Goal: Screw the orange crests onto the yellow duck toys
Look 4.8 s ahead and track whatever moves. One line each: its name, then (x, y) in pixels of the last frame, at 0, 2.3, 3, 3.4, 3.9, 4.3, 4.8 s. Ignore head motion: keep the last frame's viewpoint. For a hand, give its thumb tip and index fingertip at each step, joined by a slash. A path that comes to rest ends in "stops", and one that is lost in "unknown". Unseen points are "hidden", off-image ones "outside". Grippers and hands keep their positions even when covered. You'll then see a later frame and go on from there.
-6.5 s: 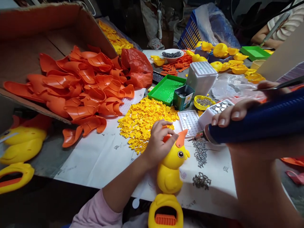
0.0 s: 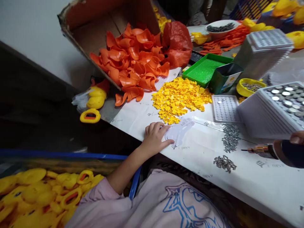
yellow duck toy with white tab: hidden (185, 138) (195, 141) stops
left hand: (172, 142)/(169, 128) (182, 154)/(176, 132) (200, 162)/(201, 159) (237, 190)/(235, 172) (239, 185)/(235, 169) (237, 186)/(232, 170) (235, 182)/(223, 175)

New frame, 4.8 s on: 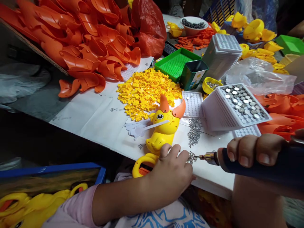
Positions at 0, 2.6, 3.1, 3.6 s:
blue electric screwdriver: (261, 163) hidden (233, 121) hidden
yellow duck toy with white tab: (160, 137) (162, 148) (162, 148) (162, 144)
left hand: (194, 175)/(185, 170) (175, 124)/(171, 116) (176, 124)/(171, 116) (173, 108)/(170, 99)

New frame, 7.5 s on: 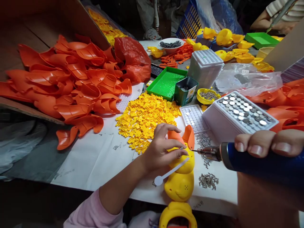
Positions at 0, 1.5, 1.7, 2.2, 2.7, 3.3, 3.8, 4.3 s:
blue electric screwdriver: (264, 161) (262, 147) (256, 145) (259, 147) (250, 150) (252, 150) (262, 149) (250, 150)
left hand: (185, 150)/(184, 150) (182, 142)/(183, 143) (183, 143)/(183, 144) (181, 142)/(183, 142) (180, 143)/(180, 144) (181, 145)/(179, 144) (176, 135)/(177, 137) (181, 137)/(182, 139)
right hand: outside/(280, 154) outside/(251, 140) (291, 129)/(238, 138) outside/(271, 132) outside/(251, 137) (303, 145)/(254, 139) unknown

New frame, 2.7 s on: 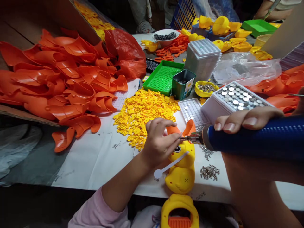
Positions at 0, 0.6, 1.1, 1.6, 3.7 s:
blue electric screwdriver: (254, 137) (257, 137) (267, 135) (255, 138) hidden
yellow duck toy with white tab: (180, 175) (180, 175) (180, 176) (183, 176) (186, 151)
left hand: (180, 138)/(180, 138) (181, 139)/(179, 138) (176, 129)/(177, 131) (181, 132)/(181, 134) (187, 144)/(189, 139)

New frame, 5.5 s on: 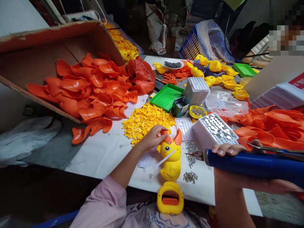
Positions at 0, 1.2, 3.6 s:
blue electric screwdriver: (254, 166) (263, 177) hidden
left hand: (167, 135)/(168, 131) (176, 153)/(167, 133) (176, 160)/(169, 140)
right hand: outside/(243, 148) outside/(264, 156) unknown

